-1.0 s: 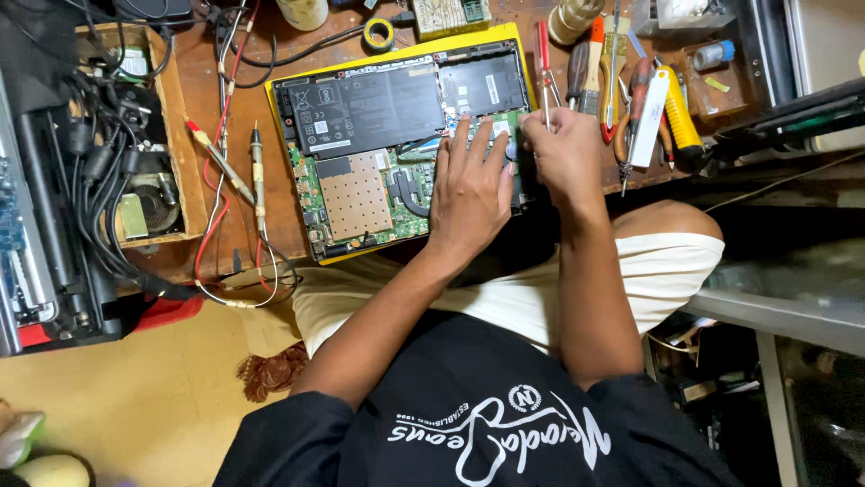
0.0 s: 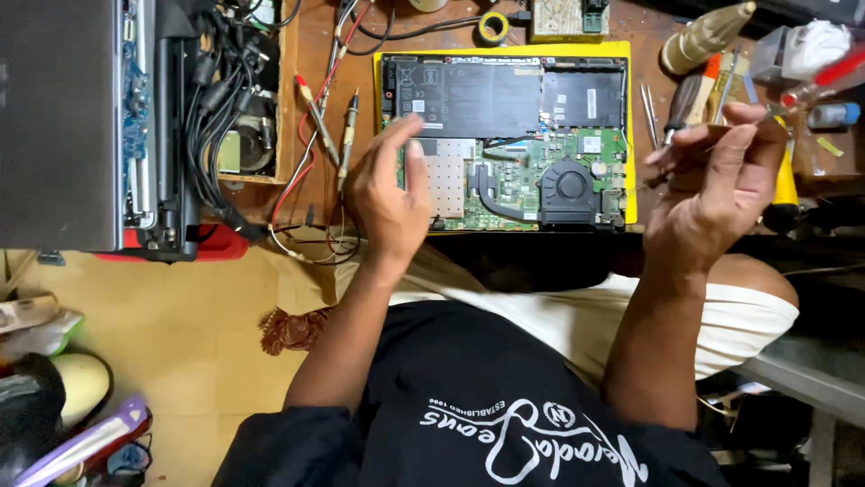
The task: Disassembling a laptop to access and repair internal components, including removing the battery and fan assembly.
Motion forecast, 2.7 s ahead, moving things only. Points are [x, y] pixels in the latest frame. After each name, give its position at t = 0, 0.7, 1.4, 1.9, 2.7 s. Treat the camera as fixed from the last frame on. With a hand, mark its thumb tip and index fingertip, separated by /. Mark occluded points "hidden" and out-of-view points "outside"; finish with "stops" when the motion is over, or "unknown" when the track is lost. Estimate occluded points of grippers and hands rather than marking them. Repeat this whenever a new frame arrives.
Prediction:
red-handled screwdriver: [781, 107] [462, 115] [413, 75] [352, 60] [363, 38]
left hand: [429, 152]/[437, 131] [369, 161]/[371, 124] [372, 148]/[366, 111] [380, 112]/[385, 109] [370, 129]/[364, 98]
right hand: [726, 128]/[704, 124] [413, 122]/[408, 124] [392, 84]/[387, 91] [288, 9]/[292, 13] [313, 10]/[321, 17]

